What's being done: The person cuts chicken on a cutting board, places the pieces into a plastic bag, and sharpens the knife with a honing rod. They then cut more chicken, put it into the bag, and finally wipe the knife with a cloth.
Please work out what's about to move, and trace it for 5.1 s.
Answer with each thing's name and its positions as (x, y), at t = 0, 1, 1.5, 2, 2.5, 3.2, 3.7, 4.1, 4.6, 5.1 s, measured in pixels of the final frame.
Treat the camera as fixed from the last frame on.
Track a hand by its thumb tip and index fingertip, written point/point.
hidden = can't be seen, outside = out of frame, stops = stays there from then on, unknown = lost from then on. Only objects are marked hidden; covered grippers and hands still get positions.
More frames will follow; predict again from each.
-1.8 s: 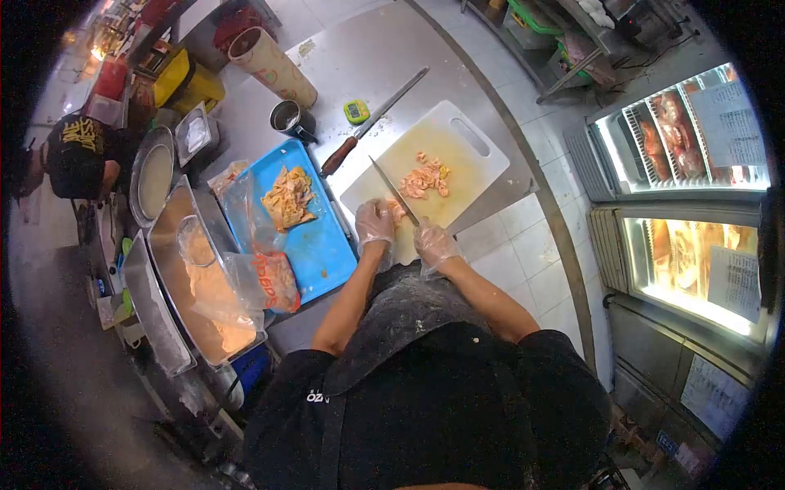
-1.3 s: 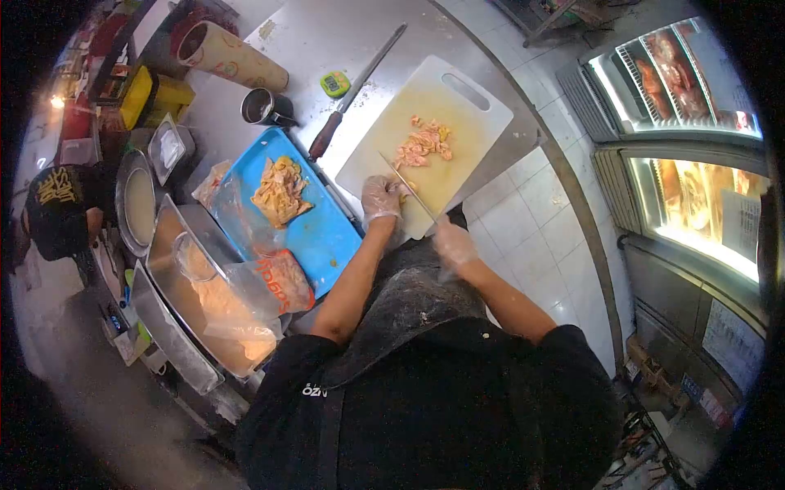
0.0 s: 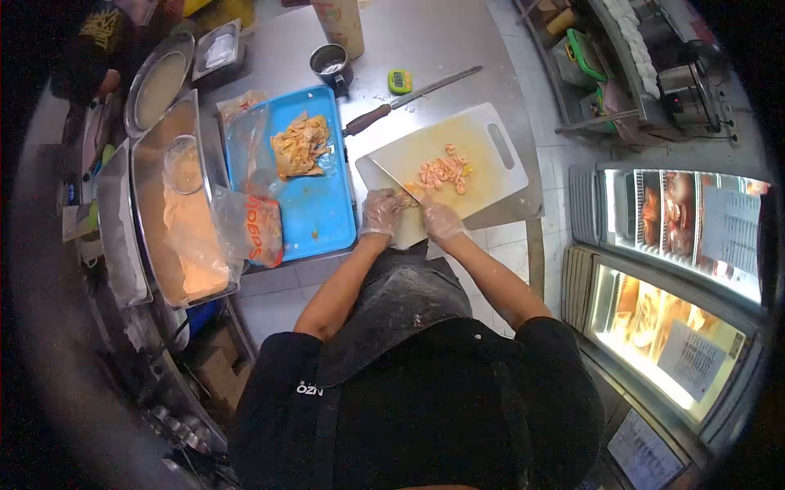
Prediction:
yellow-handled chef's knife: (412, 197) (420, 243) (419, 193) (425, 221) (414, 196) (414, 201) (405, 198) (409, 208) (406, 211) (480, 168)
left hand: (405, 207)/(404, 202) (403, 207)/(403, 202) (401, 205)/(387, 200) (398, 208)/(391, 202) (407, 203)/(396, 203) (392, 210)/(391, 210) (401, 205)/(396, 206) (388, 208)/(387, 206) (403, 206)/(397, 205) (421, 200)/(410, 191)
right hand: (436, 219)/(438, 212) (427, 268)/(433, 265) (428, 222)/(434, 217) (447, 244)/(449, 240) (430, 223)/(434, 218) (430, 228)/(434, 223) (420, 222)/(425, 220) (426, 235)/(432, 233) (424, 233)/(426, 230) (474, 197)/(475, 193)

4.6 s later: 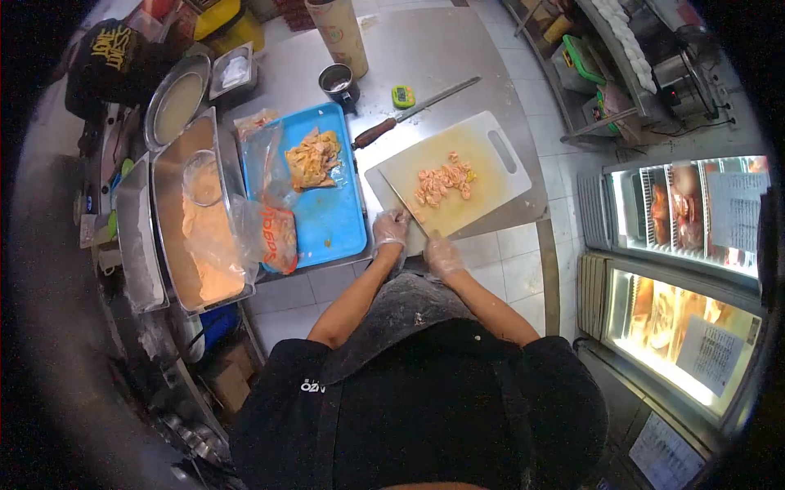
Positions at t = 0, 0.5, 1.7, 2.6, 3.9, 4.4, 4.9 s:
yellow-handled chef's knife: (415, 218) (483, 174) (485, 197) (431, 208) (462, 195) (443, 195) (445, 202)
pile of diced chicken: (445, 180) (445, 180) (447, 190) (416, 192) (203, 236) (231, 235) hidden
left hand: (411, 213)/(406, 212) (427, 207)/(417, 198) (448, 191)/(445, 187) (423, 174)/(410, 169) (215, 227)/(201, 218) (230, 230)/(226, 222) (249, 213)/(257, 220)
right hand: (432, 239)/(434, 236) (479, 201)/(480, 198) (486, 218)/(490, 215) (442, 227)/(445, 222) (469, 215)/(472, 207) (452, 214)/(456, 211) (454, 221)/(452, 214)

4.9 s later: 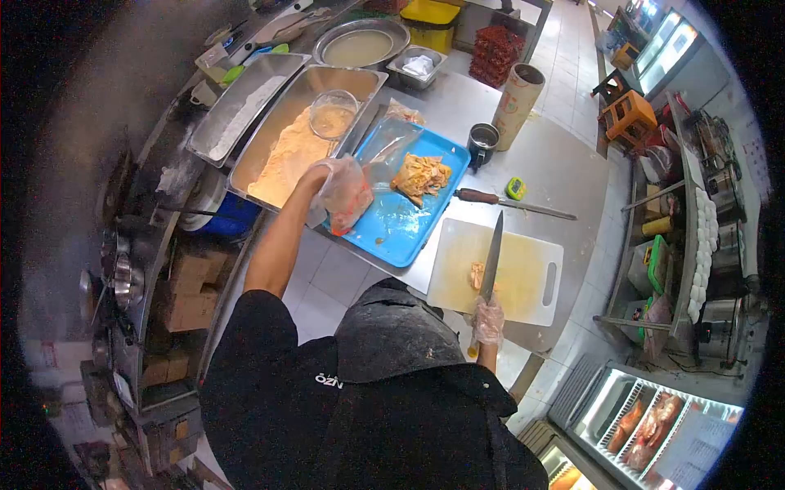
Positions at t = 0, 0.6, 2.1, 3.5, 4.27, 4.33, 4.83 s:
yellow-handled chef's knife: (488, 282) (499, 310) (492, 270) (477, 271) stops
small square steel pan: (417, 66) (417, 66) (417, 66) (417, 66) (420, 62) (421, 65) (426, 80)
left hand: (355, 163)/(354, 174) (470, 258)/(467, 245) (348, 157)/(344, 170) (463, 235)/(462, 239) (423, 69)/(423, 76) (431, 78)/(429, 83) (431, 117)/(429, 115)
right hand: (483, 300)/(486, 294) (496, 320)/(495, 325) (486, 295)/(490, 287) (409, 339)/(411, 345) (438, 343)/(434, 346) (438, 343)/(434, 346) (450, 346)/(443, 348)

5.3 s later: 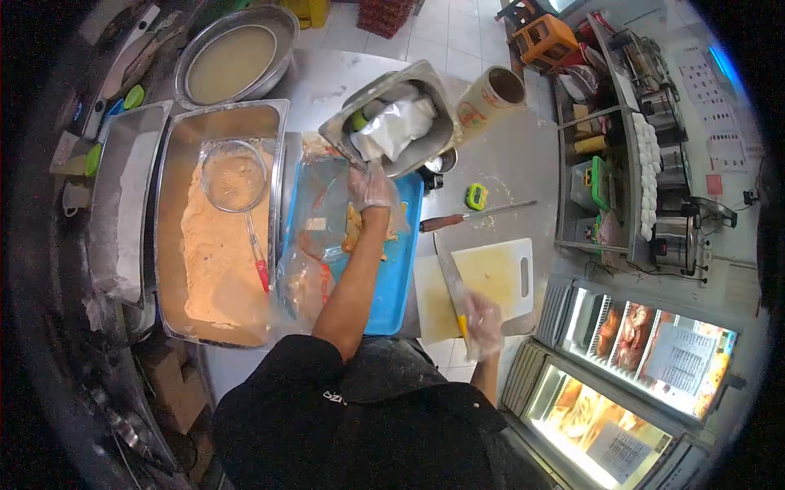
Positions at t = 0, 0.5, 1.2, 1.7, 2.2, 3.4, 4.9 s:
small square steel pan: (392, 120) (434, 232) (401, 157) (361, 104) (399, 153) hidden hidden
crumpled white plastic sheet: (395, 127) (455, 269) (403, 166) (366, 105) (399, 153) hidden hidden
white marker pen with black cap: hidden hidden hidden hidden hidden (474, 458) outside
left hand: (382, 169)/(373, 159) (402, 256)/(399, 234) (374, 194)/(369, 176) (368, 116)/(370, 101) (394, 225)/(396, 215) (468, 456)/(468, 450) outside
right hand: (469, 306)/(468, 300) (464, 273)/(456, 259) (514, 301)/(526, 288) (456, 378)/(460, 374) (414, 300)/(418, 287) outside outside

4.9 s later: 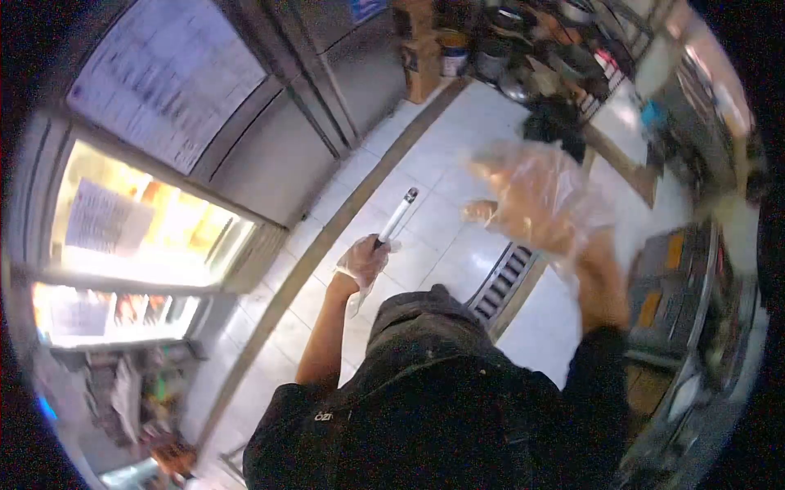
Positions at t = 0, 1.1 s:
white marker pen with black cap: (395, 219) (279, 266)
left hand: (388, 253)/(389, 249) (274, 261)/(285, 265)
right hand: (485, 196)/(496, 166) (312, 131)/(311, 159)

